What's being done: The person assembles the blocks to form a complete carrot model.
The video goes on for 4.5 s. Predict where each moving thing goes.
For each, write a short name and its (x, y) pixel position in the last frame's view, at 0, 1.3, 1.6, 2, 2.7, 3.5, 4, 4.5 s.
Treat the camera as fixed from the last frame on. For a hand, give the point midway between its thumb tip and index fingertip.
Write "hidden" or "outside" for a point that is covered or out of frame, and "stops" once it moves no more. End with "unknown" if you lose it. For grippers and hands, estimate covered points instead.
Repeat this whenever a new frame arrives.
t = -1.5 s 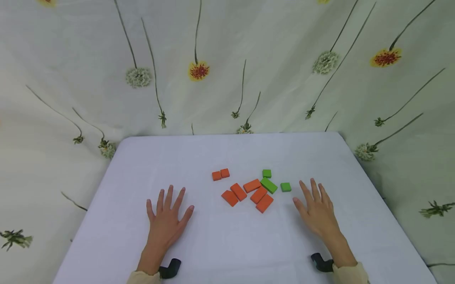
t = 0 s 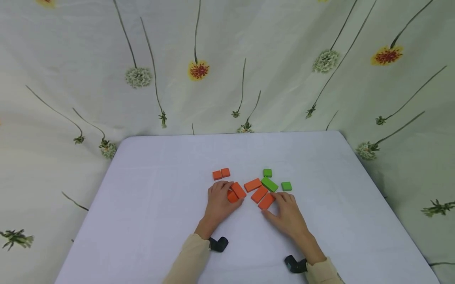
orange rectangular block: (238, 191) (231, 218) stops
orange rectangular block: (267, 202) (241, 218) stops
orange rectangular block: (259, 194) (259, 194) (259, 194) (259, 194) (259, 194) (261, 193) (260, 197) (251, 215)
left hand: (229, 191) (223, 217) stops
right hand: (259, 202) (235, 216) (233, 217) (232, 216) (243, 201) (250, 196) (251, 200) (242, 216)

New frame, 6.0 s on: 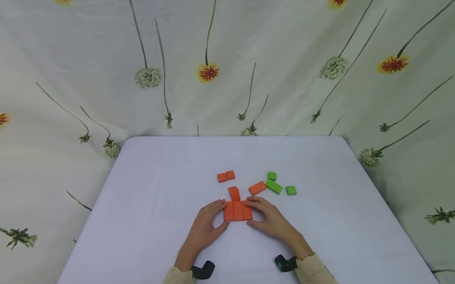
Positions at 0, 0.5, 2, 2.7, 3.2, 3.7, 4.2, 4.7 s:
small orange square block: (230, 174) (230, 174) (233, 177) (241, 190) (242, 199) (242, 210) (242, 216) (244, 224)
right hand: (237, 212) (235, 193) (226, 177) (235, 191) (236, 201) (236, 210) (236, 216) (237, 223)

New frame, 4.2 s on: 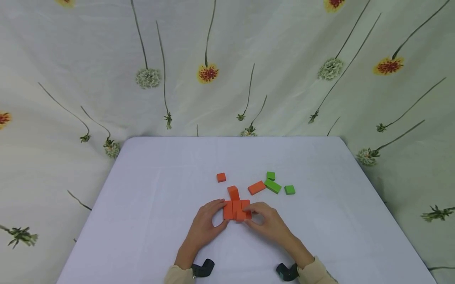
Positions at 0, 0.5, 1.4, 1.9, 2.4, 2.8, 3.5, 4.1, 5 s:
small orange square block: (241, 215) (243, 223) stops
left hand: (219, 212) (219, 211) (219, 211) (219, 211) (219, 211) (219, 212) (215, 203) (210, 183) (211, 177)
right hand: (235, 215) (237, 222) stops

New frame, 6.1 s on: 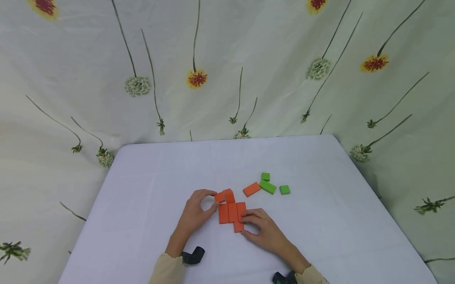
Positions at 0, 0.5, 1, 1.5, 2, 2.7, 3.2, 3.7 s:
small orange square block: (220, 197) (225, 217) (228, 226) stops
left hand: (208, 199) (214, 218) (218, 226) (219, 228) (218, 225) (213, 215) stops
right hand: (232, 227) (232, 227) (232, 226) (232, 227) (232, 226) (232, 223) (239, 203) (246, 189)

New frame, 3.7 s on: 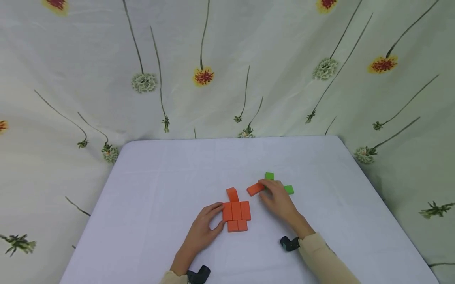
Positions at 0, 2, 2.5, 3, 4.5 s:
orange rectangular block: (256, 189) (254, 198) (250, 211) (243, 225) (239, 237)
right hand: (250, 188) (248, 200) (242, 211) (236, 225) (232, 237)

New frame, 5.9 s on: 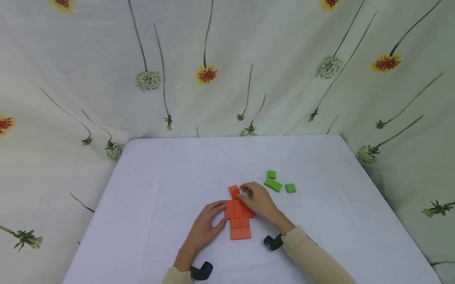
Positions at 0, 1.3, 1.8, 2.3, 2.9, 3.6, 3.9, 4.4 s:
orange triangular block: (235, 192) (231, 191) (233, 191) (237, 191) (244, 201) (242, 219) (241, 228) (241, 242)
right hand: (230, 192) (226, 191) (226, 191) (232, 191) (239, 201) (238, 219) (236, 228) (235, 242)

